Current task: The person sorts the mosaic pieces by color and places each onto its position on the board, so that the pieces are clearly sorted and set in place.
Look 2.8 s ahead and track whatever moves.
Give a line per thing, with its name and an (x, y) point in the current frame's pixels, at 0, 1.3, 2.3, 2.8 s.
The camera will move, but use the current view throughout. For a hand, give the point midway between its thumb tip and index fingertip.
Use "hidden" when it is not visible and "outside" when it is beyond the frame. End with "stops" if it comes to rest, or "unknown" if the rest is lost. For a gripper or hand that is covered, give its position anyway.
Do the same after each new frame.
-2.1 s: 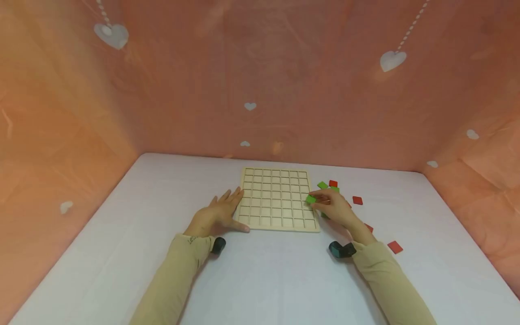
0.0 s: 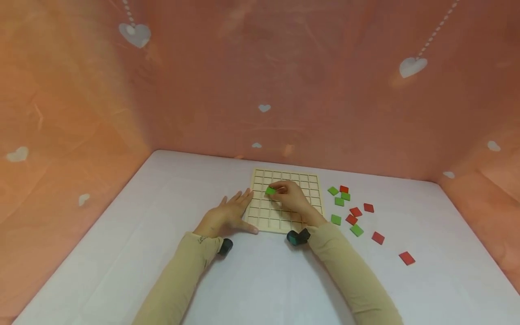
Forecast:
green square mosaic tile: (271, 191) (258, 187) stops
right hand: (267, 191) (254, 186) (259, 184) (271, 184)

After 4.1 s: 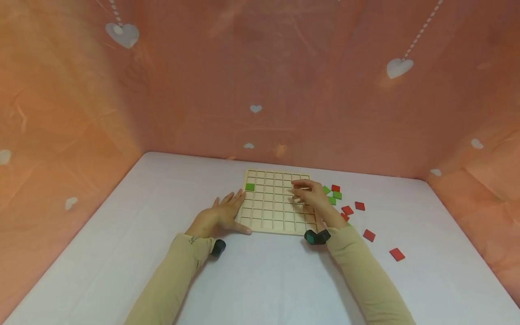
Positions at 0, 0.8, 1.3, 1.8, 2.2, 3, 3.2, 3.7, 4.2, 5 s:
green square mosaic tile: (326, 190) (326, 190) (326, 190) (326, 190) (326, 189) (323, 189) (322, 188) (315, 186) (307, 184) (293, 183)
right hand: (289, 186) (306, 185) (316, 184) (324, 182) (324, 187) (321, 189) (319, 188) (312, 186) (304, 184) (290, 183)

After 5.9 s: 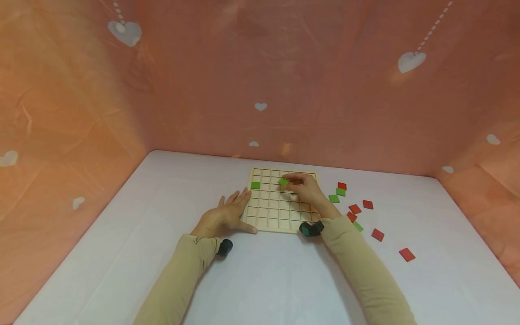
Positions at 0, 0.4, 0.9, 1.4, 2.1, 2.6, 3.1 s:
green square mosaic tile: (284, 182) (279, 182) (273, 184) (267, 187) stops
right hand: (279, 182) (275, 182) (269, 184) (264, 186) (264, 186) (263, 186) (268, 183)

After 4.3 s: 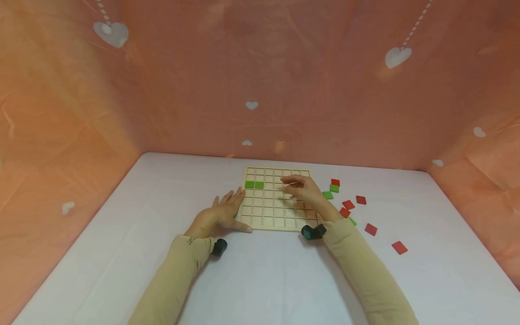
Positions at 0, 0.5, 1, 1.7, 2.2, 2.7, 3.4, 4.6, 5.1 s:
right hand: (279, 184) (287, 185) (294, 187) (305, 189) (313, 189) (319, 191) stops

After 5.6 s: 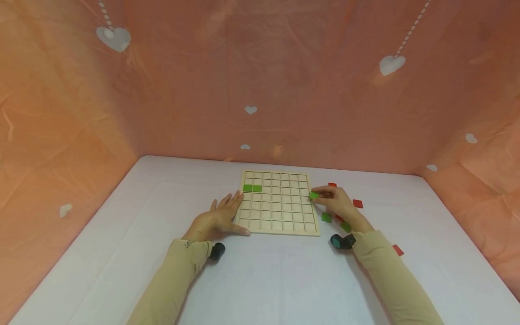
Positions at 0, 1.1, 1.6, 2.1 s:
green square mosaic tile: (314, 196) (299, 192) (292, 192) (287, 192)
right hand: (309, 196) (295, 193) (288, 192) (282, 191)

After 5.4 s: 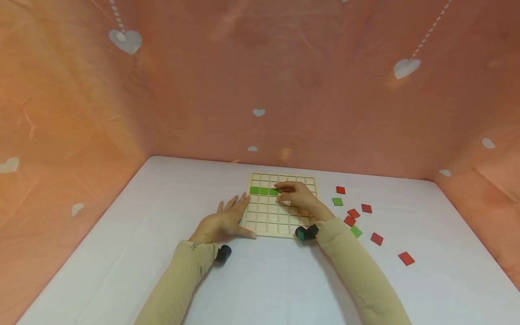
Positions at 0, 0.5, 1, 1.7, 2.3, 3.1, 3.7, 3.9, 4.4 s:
right hand: (273, 192) (281, 194) (286, 197) (298, 198) (309, 200) (322, 205) (328, 212) (330, 214) (330, 221)

